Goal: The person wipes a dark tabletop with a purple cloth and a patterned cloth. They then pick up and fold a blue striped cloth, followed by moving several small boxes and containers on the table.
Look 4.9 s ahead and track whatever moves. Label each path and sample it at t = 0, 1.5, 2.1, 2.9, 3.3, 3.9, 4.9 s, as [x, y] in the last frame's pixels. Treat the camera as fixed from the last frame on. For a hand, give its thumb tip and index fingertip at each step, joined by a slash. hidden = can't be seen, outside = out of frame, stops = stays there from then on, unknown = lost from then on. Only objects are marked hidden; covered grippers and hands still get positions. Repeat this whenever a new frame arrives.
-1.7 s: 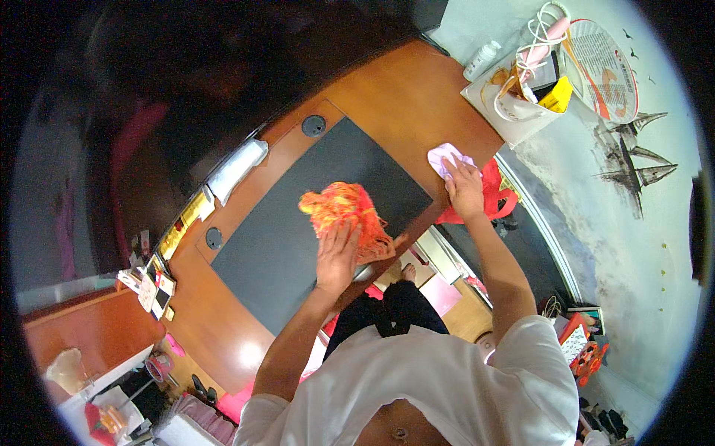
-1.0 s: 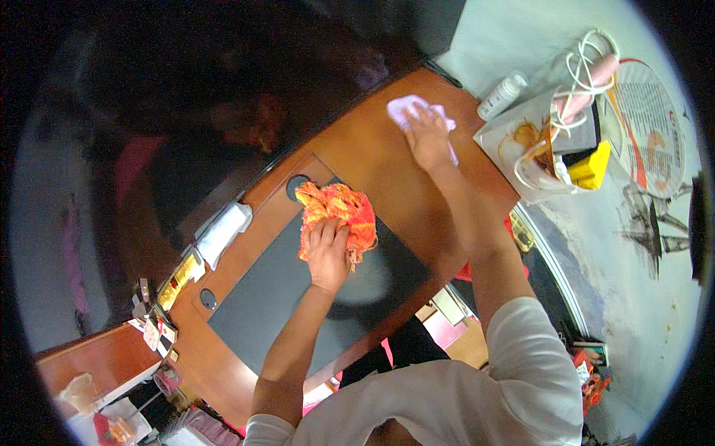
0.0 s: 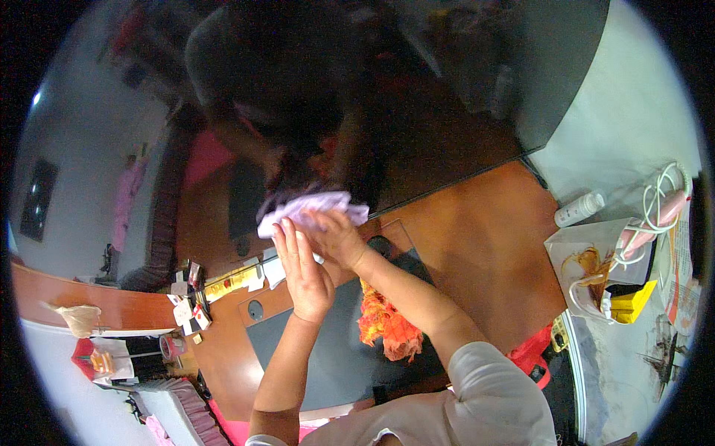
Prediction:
purple cloth: [313, 212] [413, 140] [544, 121] [487, 144] outside [312, 140] [123, 176]
left hand: [307, 262]/[297, 228] [394, 199]/[427, 165] [438, 171]/[473, 145] [416, 208]/[450, 171] [289, 62]/outside [295, 266]/[282, 236] [157, 275]/[123, 270]
right hand: [308, 233]/[296, 217] [397, 169]/[390, 147] [537, 121]/[554, 106] [468, 153]/[487, 136] outside [322, 180]/[294, 168] [147, 200]/[130, 193]

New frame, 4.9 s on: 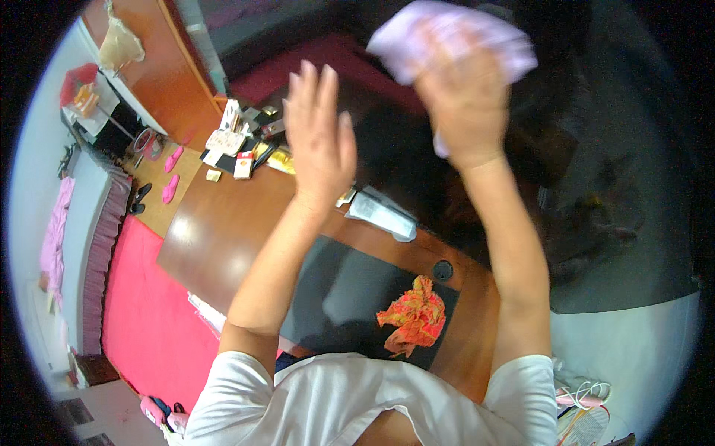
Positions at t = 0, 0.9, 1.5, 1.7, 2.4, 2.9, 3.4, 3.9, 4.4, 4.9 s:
purple cloth: [449, 50] [363, 172] [306, 130] [346, 179] [322, 161] [458, 169] outside hidden hidden [304, 51]
left hand: [348, 123]/[334, 78] [331, 207]/[322, 177] [273, 164]/[264, 139] [303, 222]/[300, 193] [282, 215]/[279, 186] [315, 201]/[323, 162] [386, 64]/outside [461, 95]/[506, 55] [329, 86]/[319, 37] [316, 114]/[310, 72]
right hand: [435, 86]/[432, 63] [363, 191]/[351, 181] [306, 154]/[299, 143] [345, 199]/[339, 189] [325, 183]/[317, 174] [447, 188]/[444, 182] outside unknown

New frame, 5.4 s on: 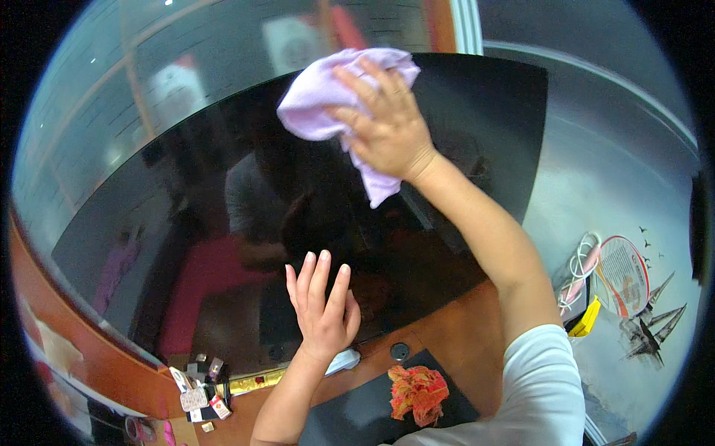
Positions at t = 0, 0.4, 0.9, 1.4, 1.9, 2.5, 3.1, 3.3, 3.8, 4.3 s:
purple cloth: [349, 106] [524, 91] [423, 302] [489, 310] [454, 357] [428, 395] [474, 405] [512, 381] [498, 386] [496, 317]
orange patterned cloth: [418, 394] [418, 394] [418, 394] [417, 390] [370, 413] [386, 429] [434, 403] [438, 407] [437, 395] [441, 382]
right hand: [350, 131]/[329, 112] [523, 83]/[531, 63] [430, 318]/[422, 309] [482, 306]/[487, 292] [450, 362]/[445, 349] [425, 408]/[420, 397] [465, 415]/[466, 401] [506, 384]/[510, 369] [489, 393]/[493, 377] [486, 320]/[490, 307]

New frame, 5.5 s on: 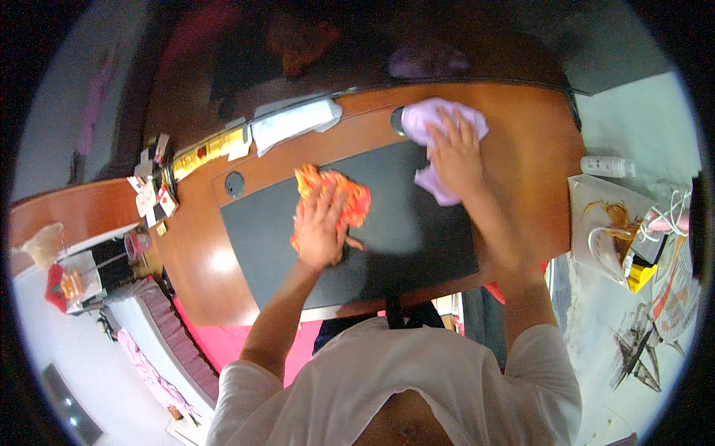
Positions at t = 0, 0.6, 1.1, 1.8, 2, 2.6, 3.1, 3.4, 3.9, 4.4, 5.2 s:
purple cloth: [442, 139] [395, 193] [389, 201] [388, 219] [426, 213] [447, 245] [440, 250] [537, 240] [507, 211] [502, 155] [475, 139]
orange patterned cloth: [332, 206] [328, 232] [317, 226] [287, 213] [274, 237] [309, 234] [380, 258] [436, 225] [413, 214] [417, 201] [422, 203]
left hand: [346, 222]/[343, 192] [345, 251]/[346, 222] [341, 244]/[337, 215] [310, 220]/[297, 194] [289, 244]/[268, 212] [340, 257]/[326, 231] [381, 286]/[397, 269] [437, 256]/[456, 234] [409, 241]/[424, 217] [416, 231]/[429, 208] [431, 230]/[442, 208]
right hand: [433, 148]/[428, 124] [390, 209]/[377, 188] [382, 217]/[373, 193] [385, 232]/[370, 211] [420, 219]/[408, 195] [440, 268]/[431, 256] [423, 272]/[423, 258] [528, 234]/[544, 221] [493, 209]/[506, 192] [490, 156]/[498, 138] [463, 149]/[460, 122]

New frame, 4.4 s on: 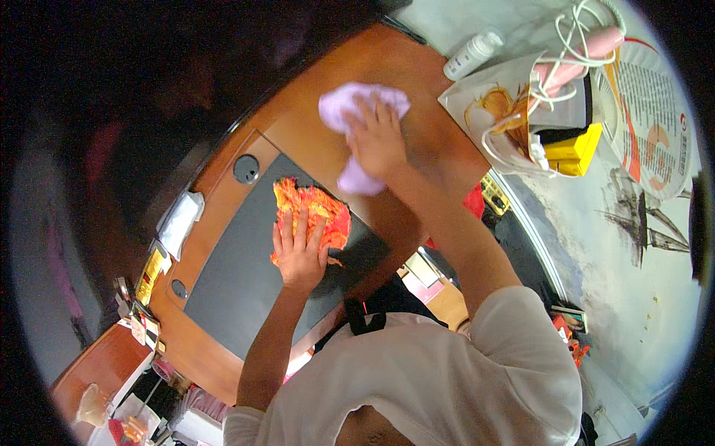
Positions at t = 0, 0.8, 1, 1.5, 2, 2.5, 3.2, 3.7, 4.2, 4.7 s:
purple cloth: [362, 126] [324, 133] [341, 138] [262, 258] [258, 256] [260, 254] [236, 285] [237, 287] [232, 290] [257, 306]
orange patterned cloth: [309, 220] [315, 219] [285, 250] [213, 324] [191, 309] [183, 310] [184, 352] [234, 372] [228, 379] [260, 352]
left hand: [326, 244]/[322, 219] [337, 236]/[331, 213] [309, 258]/[298, 240] [227, 322]/[209, 318] [204, 308]/[188, 302] [188, 306]/[176, 301] [186, 348]/[176, 347] [247, 375]/[234, 371] [237, 375]/[225, 375] [273, 349]/[255, 344]
right hand: [350, 136]/[347, 114] [321, 148]/[301, 129] [337, 150]/[322, 129] [269, 268]/[248, 257] [267, 263]/[245, 252] [266, 259]/[245, 246] [245, 292]/[227, 281] [245, 292]/[227, 282] [238, 293]/[217, 287] [268, 310]/[247, 310]

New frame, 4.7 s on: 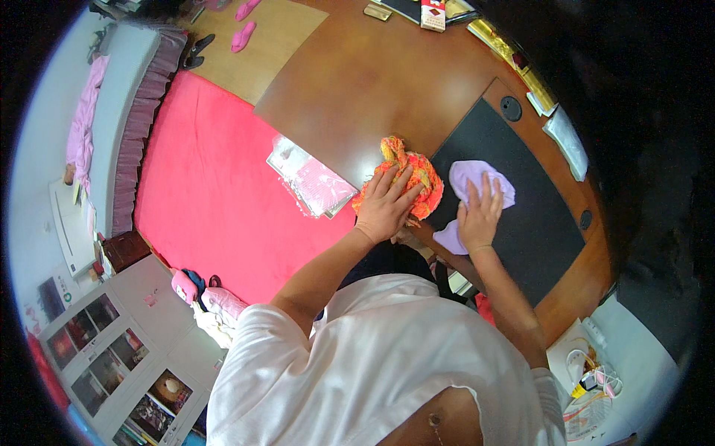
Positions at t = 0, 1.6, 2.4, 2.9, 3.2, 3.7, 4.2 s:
purple cloth: [477, 197] [451, 86] [541, 259] [522, 154] [566, 266] [537, 309] [558, 349]
orange patterned cloth: [400, 184] [397, 70] [466, 197] [467, 113] [515, 203] [515, 256] [533, 249]
left hand: [410, 205]/[420, 183] [401, 88]/[410, 69] [457, 214]/[477, 203] [467, 132]/[475, 113] [505, 220]/[521, 211] [503, 263]/[517, 263] [520, 257]/[535, 256]
right hand: [465, 204]/[469, 181] [440, 88]/[444, 67] [536, 248]/[553, 243] [513, 156]/[518, 141] [560, 259]/[573, 254] [533, 304]/[544, 301] [551, 346]/[558, 350]

